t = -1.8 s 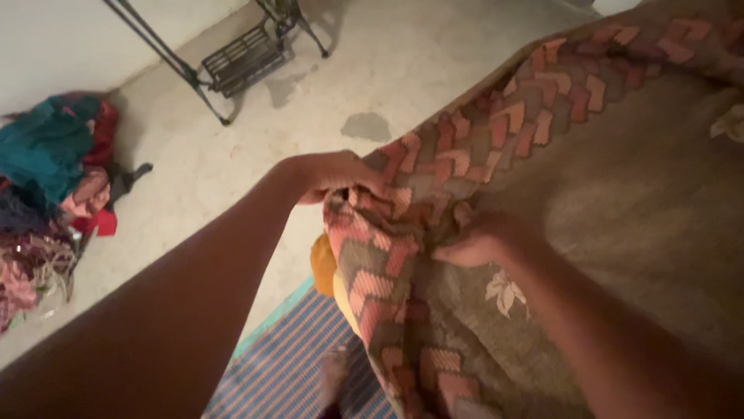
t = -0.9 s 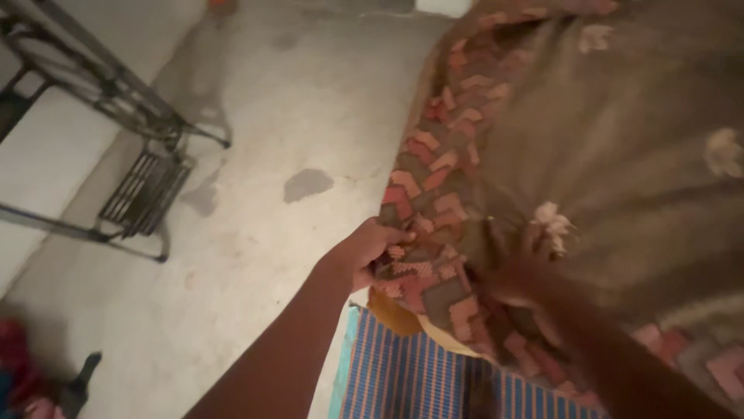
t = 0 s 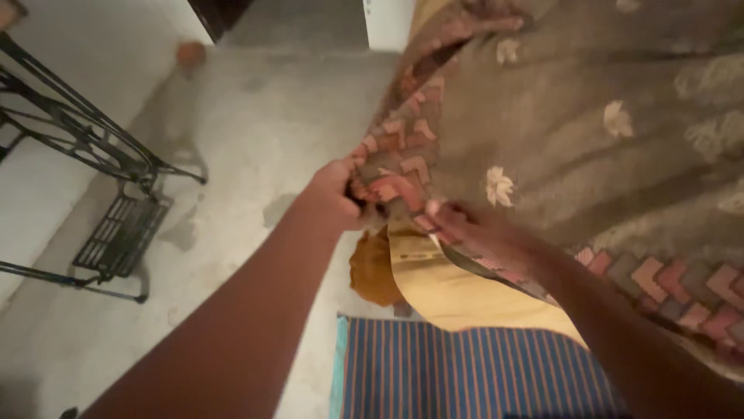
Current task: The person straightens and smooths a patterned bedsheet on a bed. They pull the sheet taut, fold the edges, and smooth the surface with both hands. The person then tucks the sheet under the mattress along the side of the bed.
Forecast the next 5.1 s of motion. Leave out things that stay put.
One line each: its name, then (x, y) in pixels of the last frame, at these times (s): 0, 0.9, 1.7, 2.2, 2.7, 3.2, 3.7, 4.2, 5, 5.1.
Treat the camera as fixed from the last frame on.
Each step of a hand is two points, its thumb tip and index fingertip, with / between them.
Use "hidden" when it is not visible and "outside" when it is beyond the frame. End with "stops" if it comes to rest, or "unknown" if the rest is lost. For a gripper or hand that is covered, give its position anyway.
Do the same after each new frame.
brown bedsheet with pink chevron border: (581, 151) (612, 44) (598, 172) (659, 106) (671, 155) stops
pale yellow sheet: (465, 291) (465, 291) (462, 267) (506, 280) (507, 294) (506, 286) (498, 273) (499, 285) (551, 228) (559, 237)
pink and red floral sheet: hidden hidden hidden hidden (404, 370) (416, 366) (440, 398) outside (482, 273) (477, 271)
left hand: (359, 158)/(372, 158) (442, 84)/(452, 103) (430, 284)/(415, 295) (405, 309)/(378, 299) (424, 255)/(424, 256) (452, 295)/(444, 296) (433, 323)/(423, 328) (460, 369)/(452, 369) (498, 204)/(495, 200) (471, 197)/(457, 213)
right hand: (431, 205)/(427, 222) (441, 178)/(462, 116) (568, 176)/(573, 178) (563, 148)/(571, 124) (532, 349)/(526, 269) (550, 322)/(557, 283) (533, 334)/(546, 300) (518, 337)/(535, 300) (589, 223)/(629, 196) (548, 241)/(579, 211)

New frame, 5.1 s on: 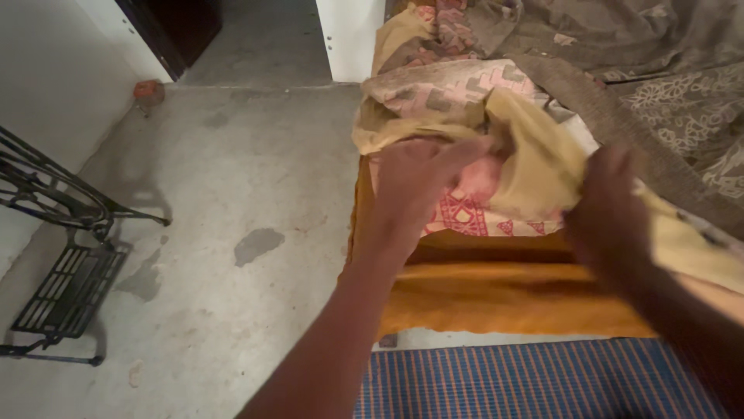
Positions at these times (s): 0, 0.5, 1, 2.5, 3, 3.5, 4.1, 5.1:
brown bedsheet with pink chevron border: (610, 93) (610, 93) (610, 93) (617, 126) (616, 126) (656, 124) (701, 148) (707, 144)
pale yellow sheet: (535, 163) (490, 215) (486, 223) (440, 226) (442, 223) (453, 222) (432, 219) (442, 208)
pink and red floral sheet: (471, 209) (406, 223) (396, 255) (395, 272) stops
left hand: (462, 162)/(449, 179) (427, 240)/(413, 257) (393, 244)/(366, 241) (489, 286)/(485, 258) (487, 277)/(487, 252) (508, 293)/(500, 260) (565, 228)/(562, 239) (558, 242)/(566, 231)
right hand: (529, 213)/(553, 186) (483, 280)/(495, 280) (407, 316)/(415, 264) (605, 239)/(644, 219) (644, 250)/(663, 231) (674, 218)/(669, 228) (666, 303)/(656, 303) (641, 313)/(623, 273)

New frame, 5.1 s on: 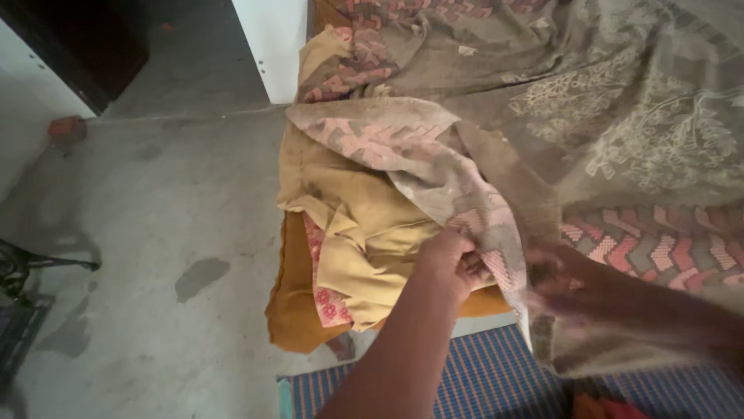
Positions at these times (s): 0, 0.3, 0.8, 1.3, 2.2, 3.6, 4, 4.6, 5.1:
brown bedsheet with pink chevron border: (558, 145) (544, 136) (531, 144) (513, 154) (493, 158) (499, 168) (502, 171) (494, 170) (492, 173)
pale yellow sheet: (360, 227) (367, 233) (359, 223) (377, 223) (378, 229) (354, 222) (359, 229) (356, 217) (351, 216)
left hand: (469, 244)/(475, 232) (474, 242)/(475, 236) (439, 196)/(449, 222) (390, 252)/(396, 262) (392, 287)/(368, 271) (433, 265)/(438, 268) (404, 284)/(403, 284) (413, 288)/(413, 296) (425, 284)/(424, 284)
right hand: (534, 300)/(521, 264) (480, 251)/(501, 218) (439, 288)/(430, 271) (443, 310)/(468, 263) (466, 329)/(485, 262) (436, 287)/(462, 252) (426, 310)/(446, 291) (417, 303)/(445, 299) (424, 314)/(433, 314)

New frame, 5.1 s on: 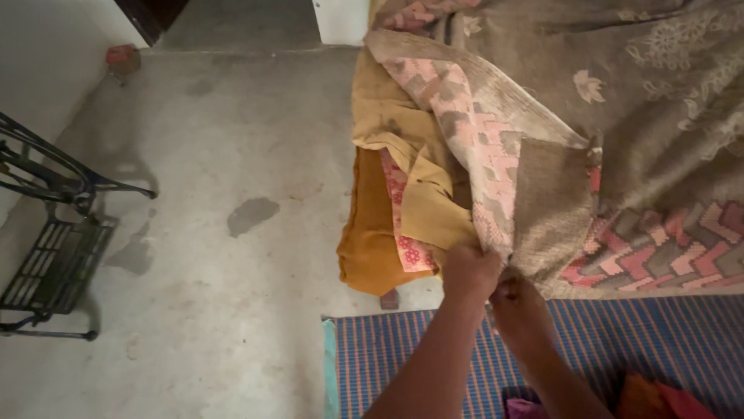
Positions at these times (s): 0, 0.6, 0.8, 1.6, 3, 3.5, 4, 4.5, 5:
brown bedsheet with pink chevron border: (581, 134) (612, 128) (640, 108) (663, 109) (646, 93) (650, 101) (618, 118) (567, 153) (565, 149)
pale yellow sheet: (418, 175) (414, 200) (414, 199) (425, 205) (394, 9) stops
left hand: (498, 254)/(494, 253) (502, 231)/(509, 243) (492, 223)/(498, 228) (474, 236)/(570, 220) (505, 197)/(501, 204) (438, 115)/(456, 135) (361, 163)/(368, 165) (275, 235)/(321, 209) (323, 218)/(351, 204)
right hand: (491, 286)/(499, 286) (535, 276)/(553, 252) (515, 283)/(595, 240) (562, 264)/(576, 260) (570, 200)/(572, 210) (484, 237)/(501, 175) (473, 264)/(467, 238) (441, 292)/(444, 289) (425, 285)/(430, 294)

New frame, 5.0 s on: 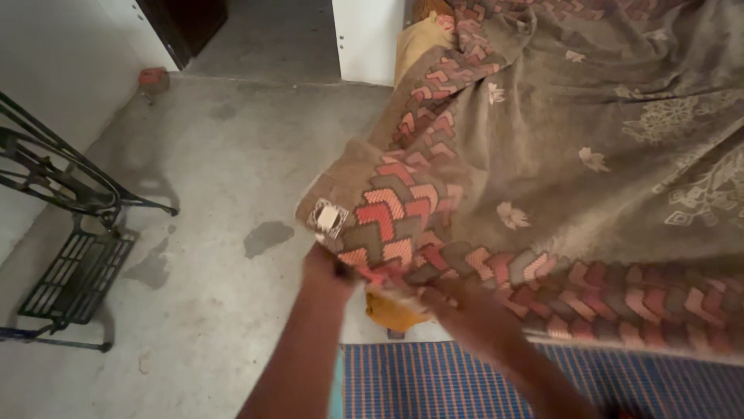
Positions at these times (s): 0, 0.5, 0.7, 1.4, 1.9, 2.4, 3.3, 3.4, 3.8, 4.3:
brown bedsheet with pink chevron border: (558, 180) (543, 186) (534, 191) (505, 183) (478, 171) (477, 159) (463, 145) (459, 143) (453, 136) (462, 136)
left hand: (327, 226)/(355, 215) (282, 297)/(291, 320) (271, 303)/(273, 324) (403, 222)/(388, 220) (407, 179)/(386, 189) (394, 140)/(387, 149) (364, 127)/(358, 131) (364, 128)/(358, 134) (369, 134)/(368, 137) (419, 65)/(407, 67)
right hand: (425, 297)/(427, 306) (411, 314)/(416, 287) (423, 286)/(433, 249) (411, 279)/(420, 269) (387, 253)/(401, 250) (391, 206)/(396, 213) (423, 122)/(446, 109) (423, 118)/(447, 103) (426, 94)/(447, 85) (424, 96)/(446, 89)

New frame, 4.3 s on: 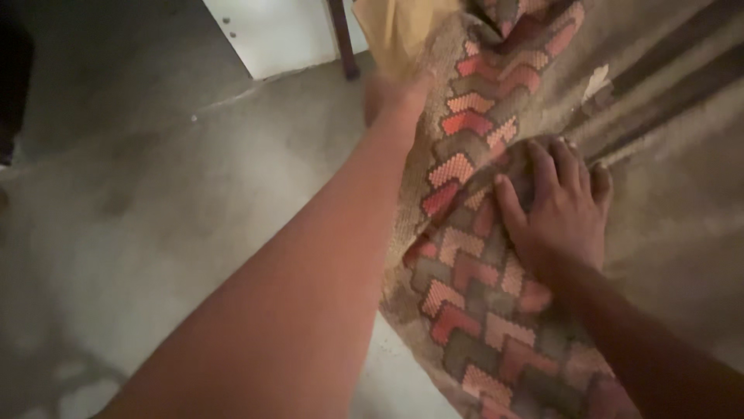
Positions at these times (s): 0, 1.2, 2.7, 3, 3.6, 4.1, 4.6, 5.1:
brown bedsheet with pink chevron border: (581, 209) (580, 101) (612, 17) (609, 17) outside (620, 11) (592, 32) (585, 21)
pale yellow sheet: (395, 29) (395, 29) (403, 18) (454, 36) (554, 58) (450, 33) hidden hidden
pink and red floral sheet: hidden hidden outside (465, 18) (482, 9) hidden hidden hidden
left hand: (436, 79)/(403, 79) (470, 54)/outside outside outside (409, 13)/outside outside/(528, 11) outside (393, 3)/(379, 19)
right hand: (500, 181)/(537, 140) (506, 183)/(546, 143) outside/(513, 14) (508, 21)/(508, 37) outside/(609, 8) (544, 5)/(508, 32) (528, 38)/(553, 35) (469, 73)/(528, 22)

